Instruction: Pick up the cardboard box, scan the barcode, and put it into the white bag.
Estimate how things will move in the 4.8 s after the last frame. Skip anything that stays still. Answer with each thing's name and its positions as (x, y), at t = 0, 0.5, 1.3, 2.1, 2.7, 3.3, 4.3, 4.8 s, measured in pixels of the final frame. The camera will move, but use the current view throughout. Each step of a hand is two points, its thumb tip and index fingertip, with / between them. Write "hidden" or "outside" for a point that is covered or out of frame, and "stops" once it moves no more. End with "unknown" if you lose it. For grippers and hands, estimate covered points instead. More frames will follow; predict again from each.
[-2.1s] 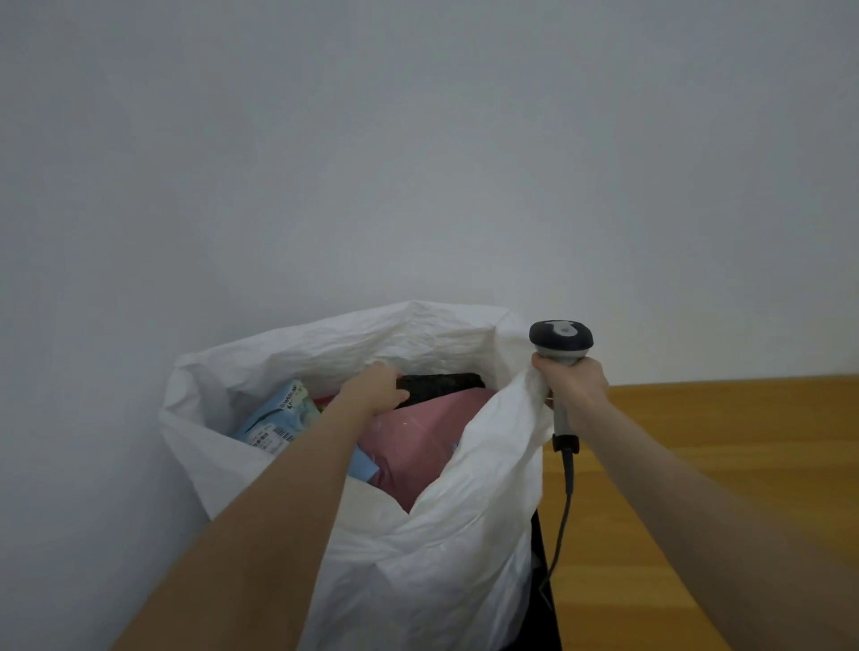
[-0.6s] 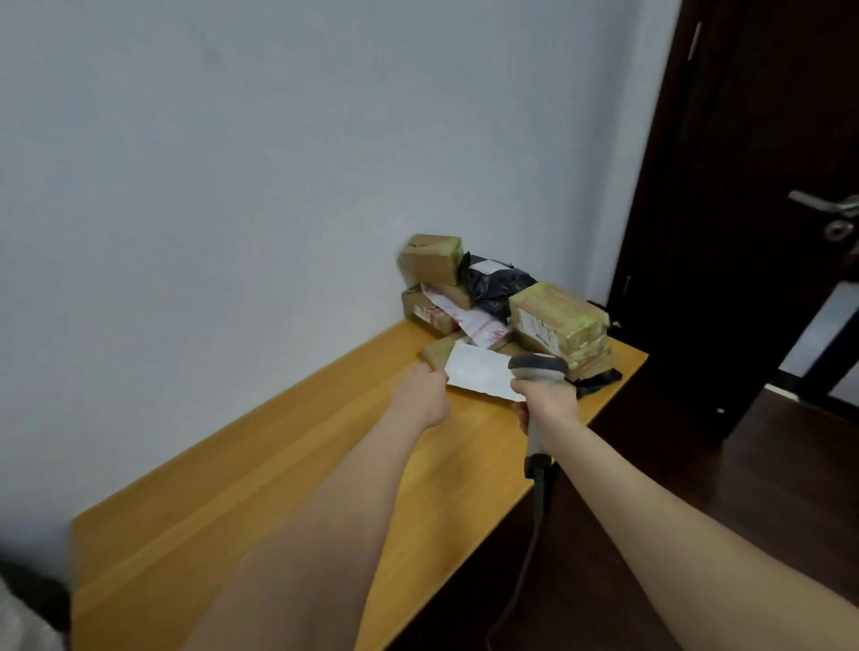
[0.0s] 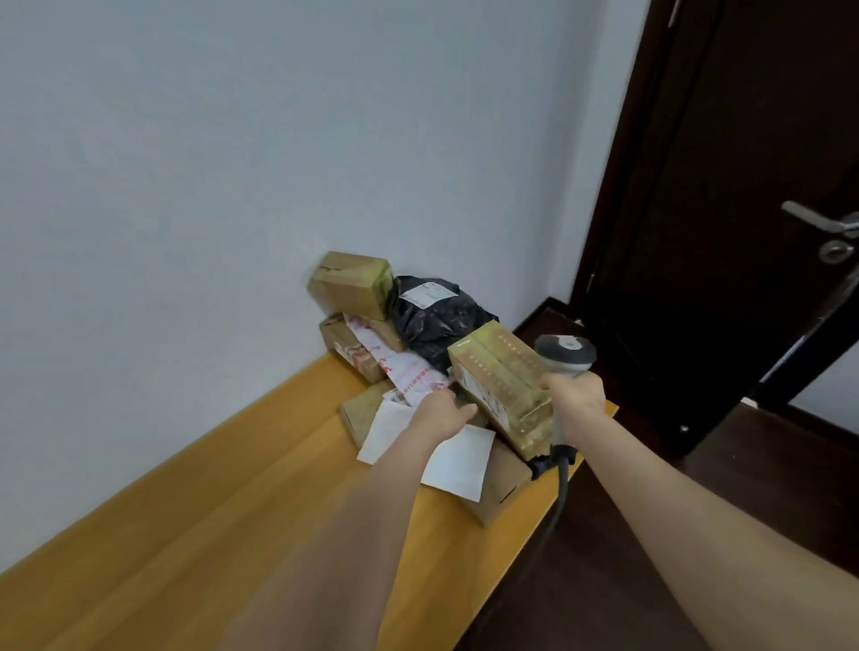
handheld barcode scanner: (565, 373) (554, 347) (274, 470) (224, 538) (154, 520) (104, 608) outside outside
long taped cardboard box: (502, 376) (490, 381) (191, 526) (173, 561) (68, 540) (2, 568) outside hidden
left hand: (474, 403)/(454, 411) (474, 375)/(468, 386) (205, 523)/(137, 516) (126, 593)/(153, 599) (59, 602)/(74, 592) (1, 629)/outside unknown
right hand: (548, 383)/(554, 384) (532, 363)/(536, 357) (249, 500)/(255, 486) (190, 581)/(212, 557) (113, 544)/(127, 533) outside outside outside

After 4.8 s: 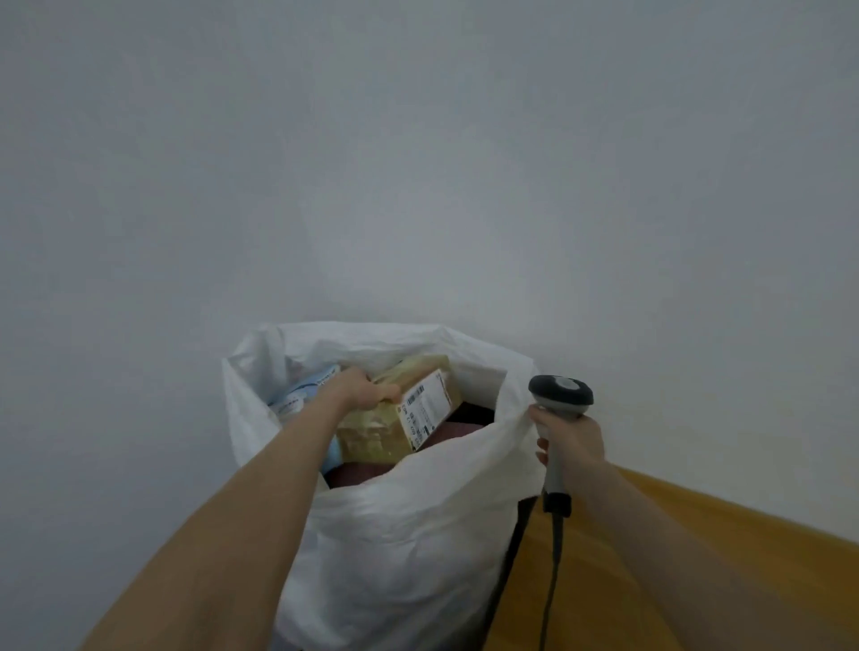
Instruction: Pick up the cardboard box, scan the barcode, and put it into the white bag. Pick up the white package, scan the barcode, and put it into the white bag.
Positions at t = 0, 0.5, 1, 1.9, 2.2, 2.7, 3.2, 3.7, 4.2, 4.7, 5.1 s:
handheld barcode scanner: (560, 419) (548, 420) (764, 509) hidden hidden hidden hidden outside outside outside outside
long taped cardboard box: (400, 409) (450, 394) stops
white padded envelope: outside outside outside outside outside outside hidden outside (843, 557) (748, 514) (735, 512)
left hand: (405, 397)/(379, 396) (437, 411)/(452, 407) (649, 409)/(650, 382) outside outside outside unknown
right hand: (528, 410)/(538, 421) (520, 406)/(527, 420) (722, 480)/(725, 497) unknown

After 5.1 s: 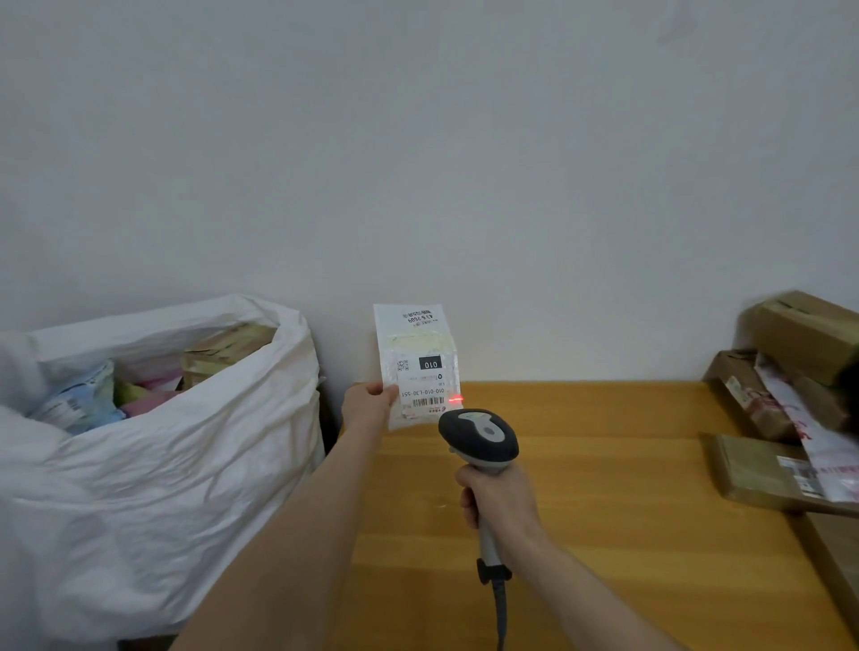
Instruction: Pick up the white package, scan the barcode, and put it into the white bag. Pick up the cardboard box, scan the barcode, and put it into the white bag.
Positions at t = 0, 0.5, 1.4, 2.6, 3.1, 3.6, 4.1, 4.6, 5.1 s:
handheld barcode scanner: (483, 466) (477, 452) (226, 319) (705, 479) outside outside outside (855, 343) (754, 359)
white padded envelope: (417, 364) (403, 360) (102, 326) hidden hidden hidden hidden hidden hidden
small cardboard box with cartoon label: (805, 338) (805, 338) (805, 338) (805, 338) (805, 338) (805, 338) (803, 334) (771, 350) (678, 349)
left hand: (393, 389)/(392, 389) (383, 389)/(381, 390) (55, 341)/(67, 341) (595, 415)/(590, 388) (778, 455)/(764, 433) (841, 356)/(812, 334) (824, 345)/(804, 351) (804, 338)/(742, 350) (663, 352)/(660, 360)
right hand: (461, 485)/(464, 491) (452, 470)/(456, 477) (206, 331)/(207, 332) (668, 470)/(670, 473) outside outside outside (830, 344)/(836, 345) (714, 362)/(728, 359)

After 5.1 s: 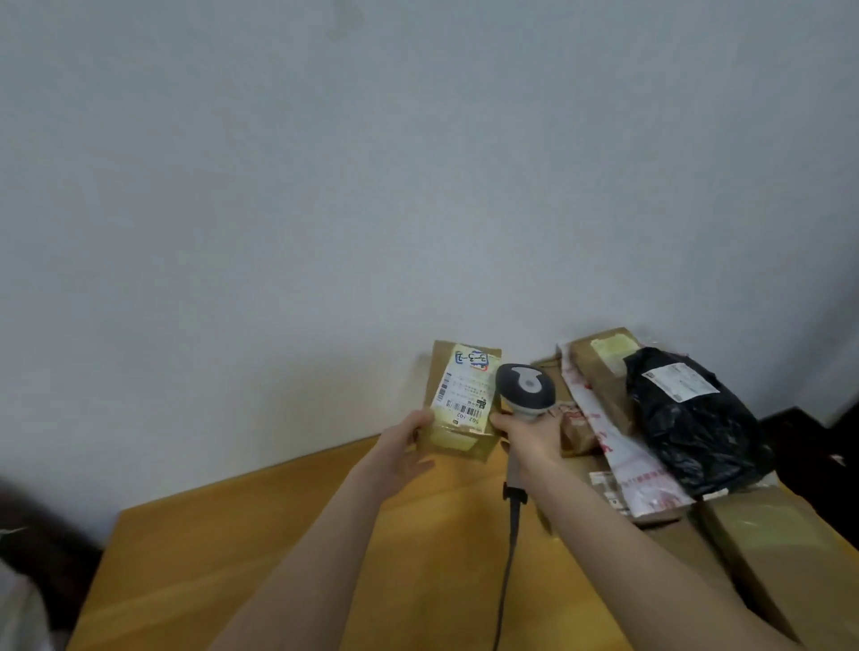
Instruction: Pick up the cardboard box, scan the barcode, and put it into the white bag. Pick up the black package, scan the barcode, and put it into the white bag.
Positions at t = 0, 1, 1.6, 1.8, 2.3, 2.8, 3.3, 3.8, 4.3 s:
handheld barcode scanner: (523, 409) (311, 608) (302, 624) (286, 639) (30, 558) outside outside (6, 543) (515, 622)
small cardboard box with cartoon label: (462, 399) (260, 469) (242, 480) (214, 491) outside outside outside outside hidden
left hand: (437, 418)/(441, 423) (259, 540)/(242, 521) (242, 552)/(215, 533) (222, 565)/(202, 538) outside outside outside outside (412, 552)/(410, 497)
right hand: (488, 420)/(500, 414) (279, 637)/outside outside outside outside outside outside outside (478, 598)/(478, 620)

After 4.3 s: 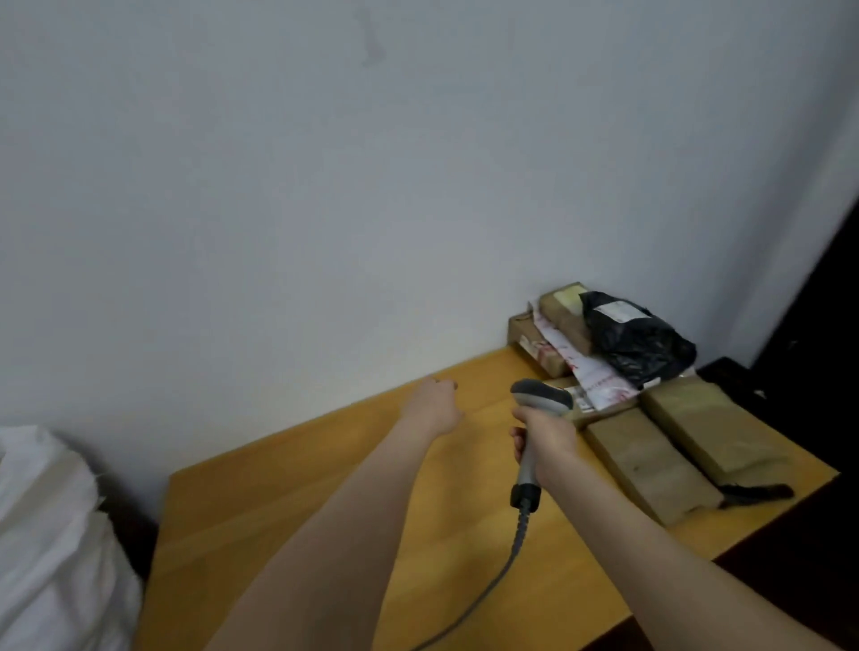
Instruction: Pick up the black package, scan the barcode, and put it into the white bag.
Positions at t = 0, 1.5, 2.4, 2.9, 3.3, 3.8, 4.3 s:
handheld barcode scanner: (537, 421) (672, 353) (547, 394) (441, 463) (427, 465) (407, 417) (392, 388)
black plastic package: (636, 337) (666, 293) (503, 403) (376, 461) (376, 467) (343, 417) (334, 413)
left hand: (460, 408)/(451, 381) (620, 312)/(610, 307) (427, 409)/(414, 410) (367, 467)/(340, 450) (374, 469)/(354, 472) (334, 437)/(333, 438) (327, 428)/(334, 412)
right hand: (512, 415)/(513, 425) (646, 348)/(649, 352) (525, 396)/(528, 400) (417, 462)/(426, 471) (402, 463)/(410, 471) (382, 418)/(385, 421) (363, 396)/(367, 397)

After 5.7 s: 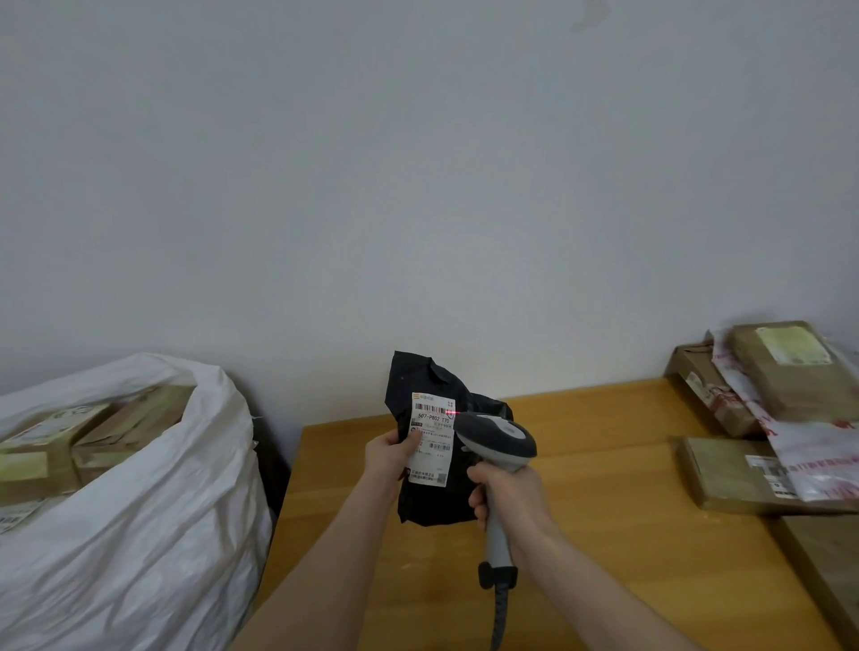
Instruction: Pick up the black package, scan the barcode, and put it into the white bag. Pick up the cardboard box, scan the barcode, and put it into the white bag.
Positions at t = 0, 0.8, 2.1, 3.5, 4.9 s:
handheld barcode scanner: (495, 468) (495, 465) (51, 423) (732, 615) outside
black plastic package: (443, 440) (443, 437) outside hidden hidden
flat brown cardboard box: (825, 570) (825, 570) (825, 570) (825, 570) (840, 595)
left hand: (421, 437)/(421, 434) (423, 435)/(422, 432) outside (599, 515)/(597, 481) (832, 602)/(810, 599)
right hand: (466, 482)/(469, 489) (466, 478)/(471, 486) (13, 431)/(29, 430) (686, 587)/(685, 598) outside

